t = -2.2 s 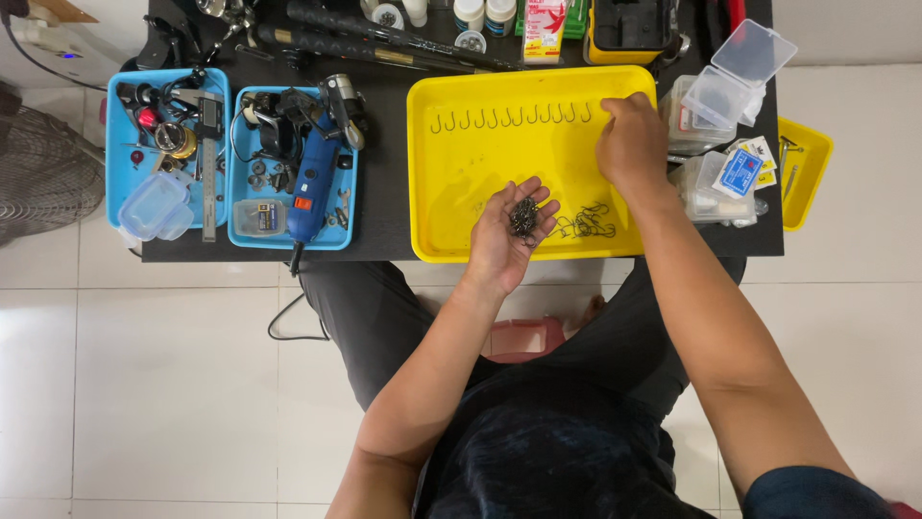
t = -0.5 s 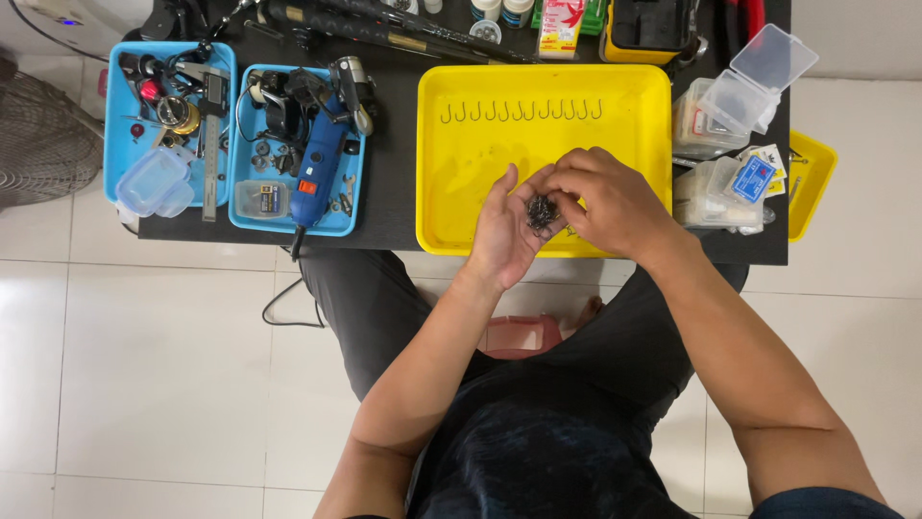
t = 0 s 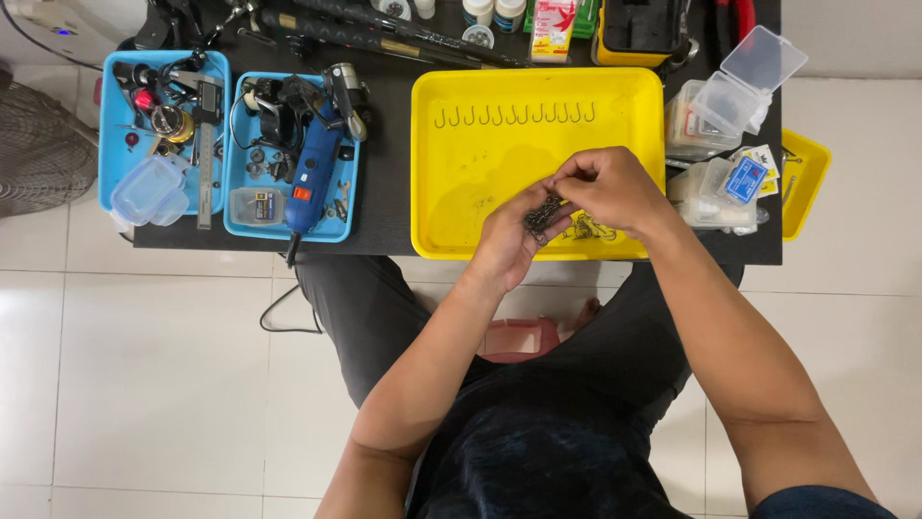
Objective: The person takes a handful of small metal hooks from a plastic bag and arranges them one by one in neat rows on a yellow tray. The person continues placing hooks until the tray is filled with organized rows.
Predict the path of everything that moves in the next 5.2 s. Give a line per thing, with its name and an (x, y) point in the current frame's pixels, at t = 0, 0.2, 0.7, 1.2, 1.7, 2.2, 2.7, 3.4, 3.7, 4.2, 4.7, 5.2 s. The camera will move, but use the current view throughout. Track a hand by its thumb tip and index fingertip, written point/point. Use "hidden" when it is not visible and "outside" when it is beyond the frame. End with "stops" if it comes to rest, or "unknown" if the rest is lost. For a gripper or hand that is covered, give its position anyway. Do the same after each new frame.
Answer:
metal fishing hook: hidden hidden hidden (556, 194) (570, 185) (619, 115) (604, 109) stops
left hand: (538, 190)/(556, 179) (545, 200)/(554, 181) (546, 201)/(554, 185) (549, 201)/(556, 187) (536, 193)/(544, 178) (534, 186)/(544, 175) (529, 186)/(539, 174) (534, 188)/(544, 177) (531, 193)/(540, 178) (529, 192)/(539, 176) (511, 172)/(547, 161) (509, 174)/(552, 164)
right hand: (559, 183)/(552, 185) (560, 184)/(556, 181) (555, 185)/(562, 191) (557, 192)/(558, 192) (572, 177)/(560, 173) (628, 106)/(630, 96) (615, 105)/(623, 96) (625, 133)/(609, 114) (613, 127)/(602, 127) (619, 124)/(608, 113) (584, 194)/(584, 179) (572, 187)/(569, 173)

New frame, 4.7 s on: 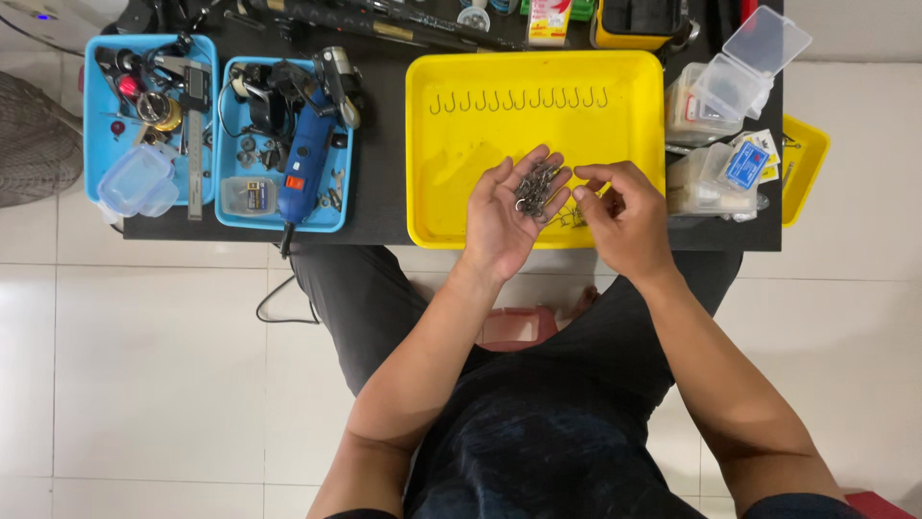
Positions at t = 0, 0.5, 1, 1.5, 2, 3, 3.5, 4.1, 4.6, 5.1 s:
bunch of dark metal hooks: (536, 189) (539, 193) (540, 197) (543, 207) (537, 208) (537, 208) (534, 208) (518, 202) stops
small clear hinged plastic box: (748, 65) (748, 65) (748, 65) (748, 65) (748, 65) (728, 23) (710, 34) stops
metal fishing hook: hidden hidden hidden (555, 172) (575, 145) (602, 113) (614, 98) stops
left hand: (507, 162)/(544, 150) (505, 163)/(549, 153) (535, 177)/(544, 161) (543, 180)/(548, 170) (542, 183)/(547, 171) (542, 184)/(547, 175) (537, 183)/(541, 174) (517, 179)/(524, 166) (511, 185)/(519, 174) (514, 177)/(520, 173)
right hand: (582, 184)/(581, 169) (570, 177)/(566, 163) (573, 172)/(573, 168) (566, 172)/(564, 167) (586, 132)/(586, 129) (618, 92)/(639, 68) (621, 70)/(639, 79) (539, 166)/(531, 160) (540, 169)/(541, 171) (537, 174)/(538, 166)

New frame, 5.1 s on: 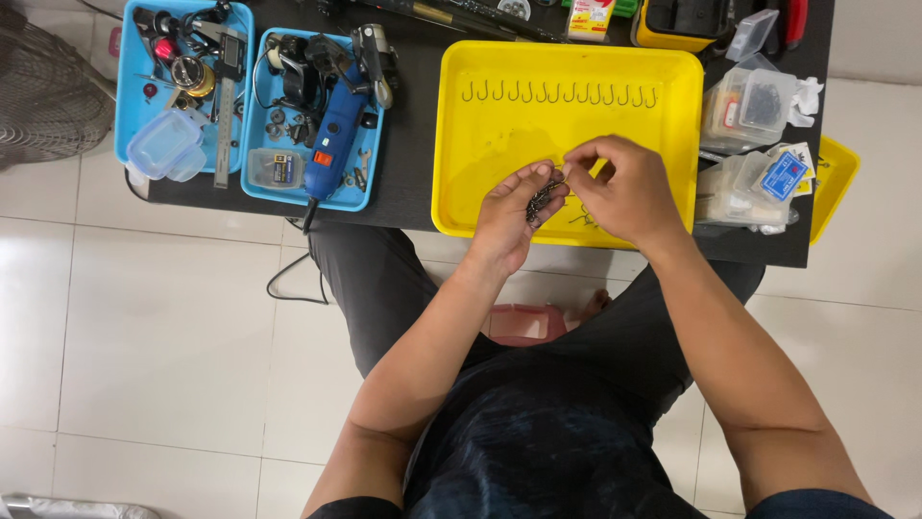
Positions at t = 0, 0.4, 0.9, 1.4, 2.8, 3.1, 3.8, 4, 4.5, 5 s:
bunch of dark metal hooks: (543, 198) (548, 199) (530, 192) (495, 209) (498, 210) (497, 212) (499, 211) (500, 210) (495, 208) (512, 196)
metal fishing hook: hidden hidden (534, 130) (471, 121) (469, 125) (465, 123) stops
left hand: (543, 169)/(549, 165) (550, 170)/(556, 170) (524, 169)/(531, 165) (492, 178)/(500, 173) (494, 179)/(498, 175) (493, 180)/(500, 175) (494, 180)/(501, 175) (495, 182)/(502, 176) (490, 178)/(497, 172) (493, 162)/(522, 159)
right hand: (568, 167)/(570, 159) (564, 169)/(572, 172) (534, 119)/(537, 123) (472, 107)/(479, 119) (469, 129)/(469, 123) (465, 127)/(469, 132) (475, 125)/(465, 121) (473, 133)/(462, 130) (497, 107)/(483, 98) (556, 153)/(545, 147)

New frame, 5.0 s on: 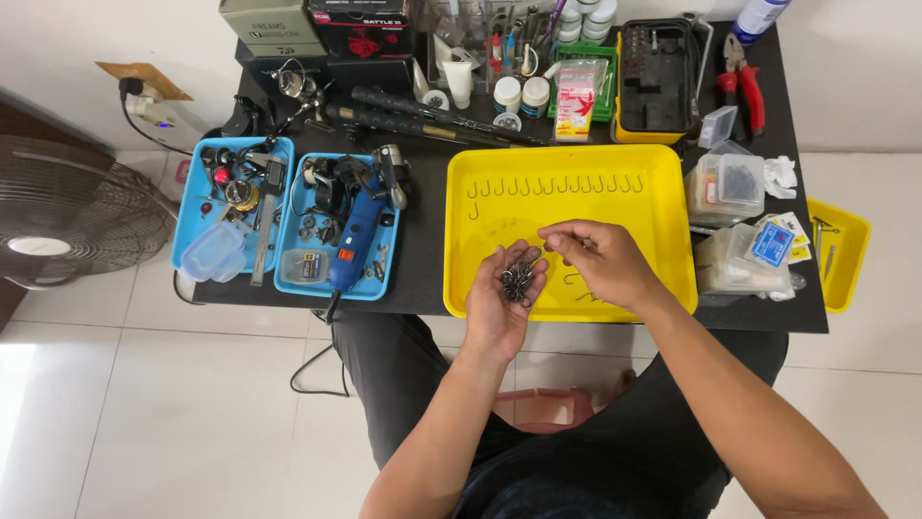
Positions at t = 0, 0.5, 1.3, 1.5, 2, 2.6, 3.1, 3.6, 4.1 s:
bunch of dark metal hooks: (517, 278) (527, 284) (517, 289) (510, 289) (494, 293) (492, 289) (507, 272) (516, 277) (497, 284)
metal fishing hook: hidden (551, 257) (533, 243) (509, 215) (482, 213) stops
metal fishing hook: hidden hidden hidden hidden hidden hidden hidden (516, 248) (497, 202)
left hand: (497, 249)/(523, 245) (527, 258)/(530, 247) (524, 258)/(517, 246) (513, 258)/(505, 249) (495, 262)/(487, 254) (492, 260)/(488, 252) (488, 247)/(509, 238) (494, 247)/(521, 244) (476, 260)/(502, 250)
right hand: (551, 238)/(541, 233) (558, 253)/(555, 250) (537, 247)/(534, 236) (516, 213)/(510, 199) (483, 213)/(474, 199) (497, 207)/(491, 194) (532, 251)/(527, 237) (525, 250)/(522, 249) (508, 204)/(501, 197)

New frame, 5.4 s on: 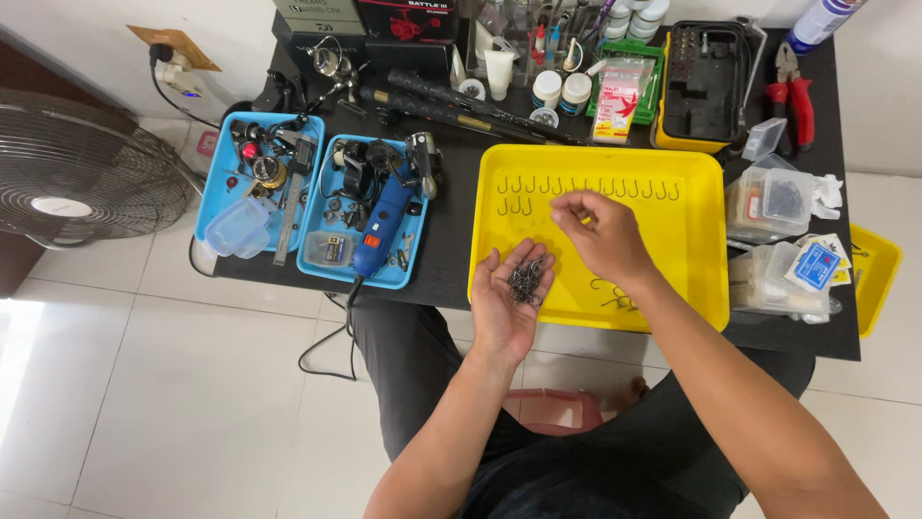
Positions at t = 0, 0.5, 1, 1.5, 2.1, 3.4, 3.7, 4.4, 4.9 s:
bunch of dark metal hooks: (526, 278) (543, 277) (547, 277) (550, 276) (552, 282) (536, 288) (537, 287) (536, 281) (544, 270)
metal fishing hook: hidden hidden hidden (568, 247) (566, 244) (543, 206) stops
left hand: (494, 251)/(531, 242) (511, 246)/(551, 239) (545, 254)/(554, 238) (553, 252)/(554, 237) (560, 259)/(554, 240) (545, 262)/(536, 244) (546, 263)/(537, 244) (543, 257)/(537, 238) (533, 240)/(552, 231)
right hand: (554, 216)/(553, 206) (573, 262)/(562, 244) (579, 259)/(571, 247) (582, 255)/(577, 246) (584, 247)/(573, 238) (549, 206)/(542, 205) (544, 209)/(539, 204) (562, 200)/(553, 194) (587, 249)/(572, 230)

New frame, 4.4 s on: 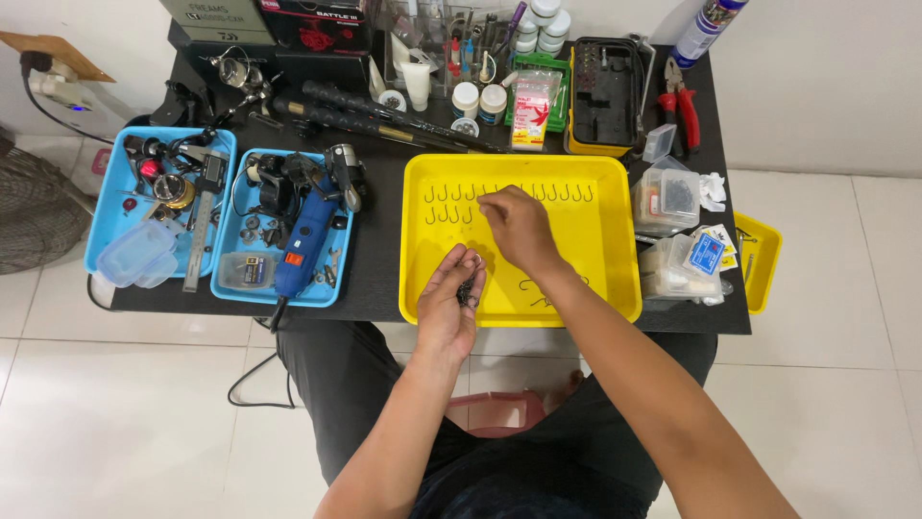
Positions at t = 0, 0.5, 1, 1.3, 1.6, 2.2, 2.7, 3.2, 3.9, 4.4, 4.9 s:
bunch of dark metal hooks: (465, 290) (472, 278) (465, 280) (455, 284) (454, 286) (455, 288) (475, 270) (495, 281) (466, 277) (442, 282) (448, 281)
metal fishing hook: hidden (495, 251) (503, 254) (488, 220) (479, 219) stops
metal fishing hook: hidden hidden hidden hidden hidden hidden hidden (512, 263) (529, 220) (492, 220) (493, 217)
left hand: (470, 265)/(463, 247) (458, 249)/(477, 239) (454, 257)/(469, 244) (442, 260)/(458, 247) (439, 264)/(456, 249) (436, 262)/(456, 250) (402, 262)/(472, 226) (422, 266)/(496, 236) (409, 261)/(468, 234) (382, 272)/(441, 241) (388, 271)/(447, 242)
right hand: (485, 208)/(476, 203) (508, 255)/(493, 237) (508, 254)/(507, 249) (495, 221)/(494, 220) (485, 223)/(483, 220) (494, 212)/(489, 212) (548, 263)/(541, 253) (519, 268)/(511, 249) (539, 224)/(538, 221) (495, 219)/(499, 222) (500, 216)/(498, 215)

